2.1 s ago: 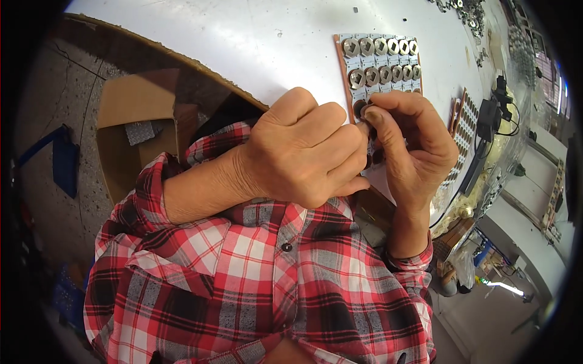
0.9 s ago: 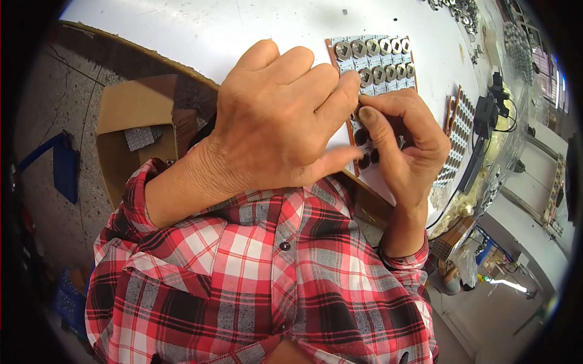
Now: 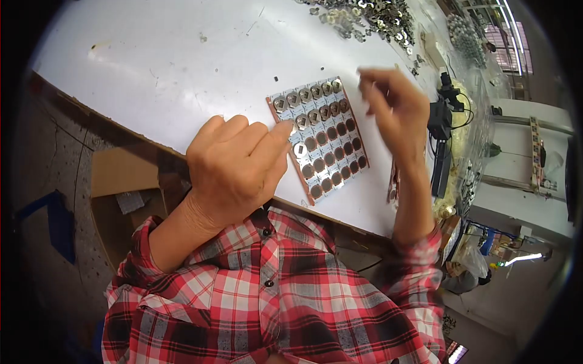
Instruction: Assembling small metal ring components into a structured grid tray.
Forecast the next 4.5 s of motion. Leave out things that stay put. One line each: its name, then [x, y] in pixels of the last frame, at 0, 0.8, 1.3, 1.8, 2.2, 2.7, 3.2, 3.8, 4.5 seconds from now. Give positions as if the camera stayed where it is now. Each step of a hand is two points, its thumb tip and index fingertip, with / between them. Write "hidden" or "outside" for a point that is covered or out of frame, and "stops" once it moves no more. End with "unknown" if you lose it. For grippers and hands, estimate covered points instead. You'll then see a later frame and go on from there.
small silver metal ring: hidden [366, 107] [366, 107] [366, 107] [379, 113] [385, 94] [402, 103] [391, 112] [393, 131]
left hand: [275, 146]/[284, 127] [248, 134]/[267, 108] [258, 124]/[272, 107] [258, 122]/[269, 104] [256, 132]/[263, 124] [258, 66]/[266, 64] [392, 79]/[385, 84] [378, 112]/[367, 107] [382, 125]/[379, 127]
right hand: [367, 84]/[361, 70] [383, 106]/[381, 100] [385, 103]/[386, 98] [381, 110]/[382, 100] [372, 111]/[375, 110] [379, 90]/[378, 79] [395, 99]/[392, 86] [383, 113]/[378, 105] [385, 126]/[385, 123]

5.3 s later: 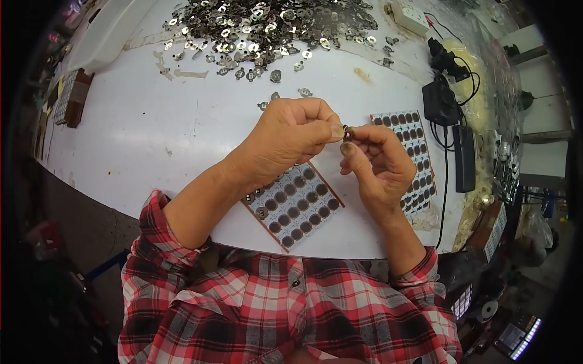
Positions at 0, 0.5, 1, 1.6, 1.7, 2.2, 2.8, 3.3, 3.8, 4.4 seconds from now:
small silver metal ring: [347, 133] [338, 133] [328, 144] hidden hidden hidden hidden hidden hidden hidden
left hand: [340, 131]/[334, 136] [333, 121]/[324, 134] [328, 136]/[313, 138] outside outside outside outside outside outside [161, 125]/[172, 141]
right hand: [347, 148]/[351, 132] [347, 142]/[345, 133] [333, 148]/[336, 146] [343, 137]/[339, 143] [338, 140]/[335, 147] [329, 148]/[328, 154] [323, 153]/[323, 159] [333, 151]/[332, 158] [339, 138]/[342, 146] [377, 129]/[379, 125]

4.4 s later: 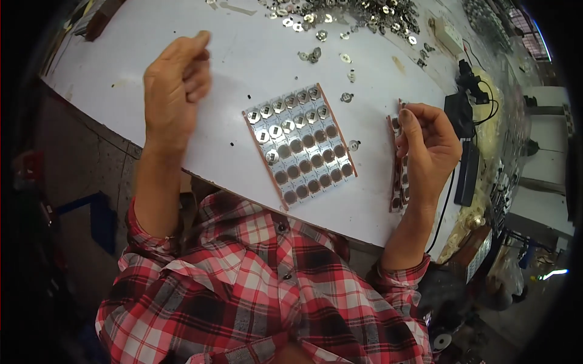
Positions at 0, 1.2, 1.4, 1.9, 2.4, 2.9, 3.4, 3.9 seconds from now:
small silver metal ring: [354, 145] [358, 124] [348, 141] [305, 158] [288, 154] stops
left hand: [199, 37]/[202, 57] [221, 77]/[231, 78] [312, 144]/[320, 131] [301, 166]/[302, 166] [282, 199]/[275, 191] [290, 208]/[282, 192] [302, 202]/[293, 177] [304, 202]/[292, 180]
right hand: [406, 112]/[407, 109] [371, 122]/[368, 108] [363, 135]/[361, 112] [341, 153]/[332, 137] [306, 144]/[301, 138] [302, 143]/[301, 133] [300, 152]/[298, 139] [303, 153]/[298, 145]

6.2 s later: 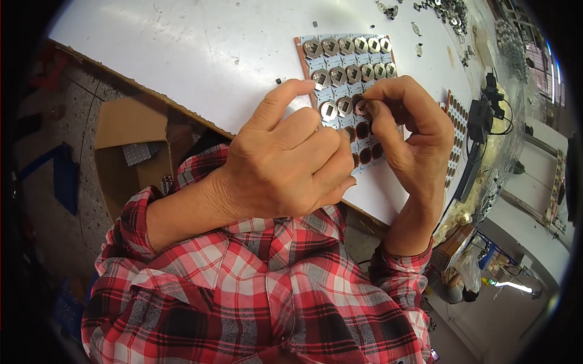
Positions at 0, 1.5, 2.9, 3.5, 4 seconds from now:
small silver metal ring: hidden [387, 100] [371, 98] stops
small silver metal ring: [419, 50] [419, 50] [418, 39] [417, 70] [414, 98]
left hand: [340, 172]/[341, 136] [351, 172]/[348, 130] [344, 173]/[338, 132] [337, 170]/[333, 135] [358, 161]/[357, 123]
right hand: [374, 105]/[371, 95] [394, 98]/[393, 85] [422, 42]/[420, 28] [430, 111]/[425, 97] [421, 98]/[423, 91]

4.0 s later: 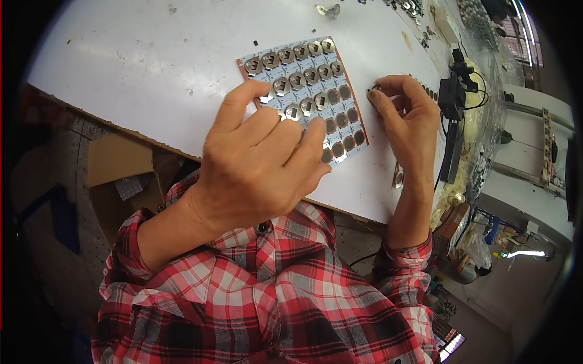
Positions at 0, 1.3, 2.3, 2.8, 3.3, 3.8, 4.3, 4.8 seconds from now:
small silver metal ring: [374, 90] hidden [356, 98] [348, 89] [341, 92] [335, 96] [329, 93] hidden
left hand: [323, 163]/[312, 127] [311, 157]/[301, 146] [337, 107]/[326, 106] [336, 104]/[321, 98] [317, 155]/[300, 125] [310, 168]/[306, 116] [319, 177]/[313, 113] [321, 173]/[310, 116]
right hand: [382, 88]/[383, 81] [355, 92]/[344, 80] [349, 101]/[362, 78] [354, 86]/[354, 79] [344, 74]/[343, 68] [341, 93]/[340, 85] [337, 95]/[335, 88] [356, 46]/[351, 35]

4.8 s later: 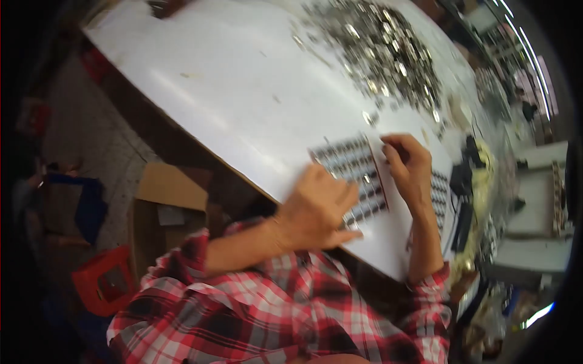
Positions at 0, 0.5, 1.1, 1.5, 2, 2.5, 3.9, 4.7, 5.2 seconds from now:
small silver metal ring: hidden hidden [403, 165] [404, 166] [397, 171] [394, 172] [383, 177] [378, 176] [378, 174]
left hand: [354, 234]/[353, 192] [361, 217]/[354, 190] [354, 189]/[346, 181] [346, 164]/[342, 155] outside outside [348, 224]/[365, 179] [354, 228]/[366, 179] [353, 227]/[367, 180]
right hand: [388, 147]/[385, 138] [400, 137]/[399, 137] [405, 165]/[402, 161] [404, 165]/[406, 158] [399, 169]/[402, 169] [397, 171]/[399, 168] [386, 178]/[386, 167] stops

